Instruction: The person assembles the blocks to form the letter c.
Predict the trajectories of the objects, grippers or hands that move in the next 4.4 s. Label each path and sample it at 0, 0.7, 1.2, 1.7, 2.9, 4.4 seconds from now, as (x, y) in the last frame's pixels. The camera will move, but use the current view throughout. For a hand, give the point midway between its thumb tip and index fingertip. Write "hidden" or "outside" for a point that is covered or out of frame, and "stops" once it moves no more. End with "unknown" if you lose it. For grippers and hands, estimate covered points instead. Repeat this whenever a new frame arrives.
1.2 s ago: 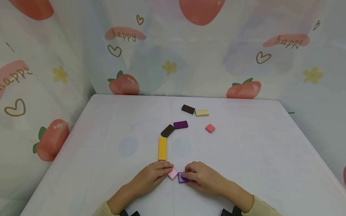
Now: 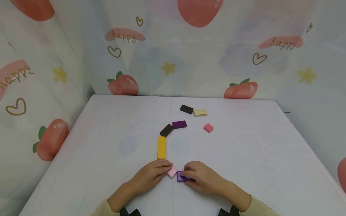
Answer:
light wooden block: (201, 113) (201, 113) (201, 113) (201, 113) (199, 113) (198, 157)
left hand: (176, 170) (176, 170) (176, 170) (173, 163) (193, 178) (194, 178)
right hand: (189, 179) (189, 179) (188, 179) (198, 155) (206, 115) (205, 158)

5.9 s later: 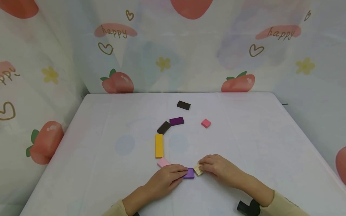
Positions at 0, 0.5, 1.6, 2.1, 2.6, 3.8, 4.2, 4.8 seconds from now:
right hand: (208, 170) (209, 171) (212, 169) (212, 170) (212, 170) (210, 126) (201, 112) (191, 108)

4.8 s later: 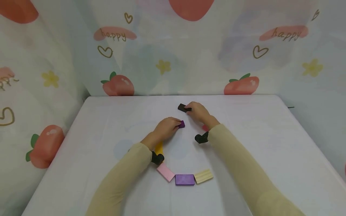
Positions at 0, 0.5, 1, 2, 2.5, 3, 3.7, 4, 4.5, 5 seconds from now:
dark brown block: (184, 108) (189, 116) (192, 123) stops
small coral-red square block: (205, 128) (205, 128) (205, 128) (205, 128) (205, 128) (205, 128) (205, 128) (208, 128) (210, 133) (216, 153)
right hand: (193, 110) (197, 118) (201, 124) (201, 126) (201, 127) (201, 127) (208, 124) (212, 126) (214, 134) (221, 153)

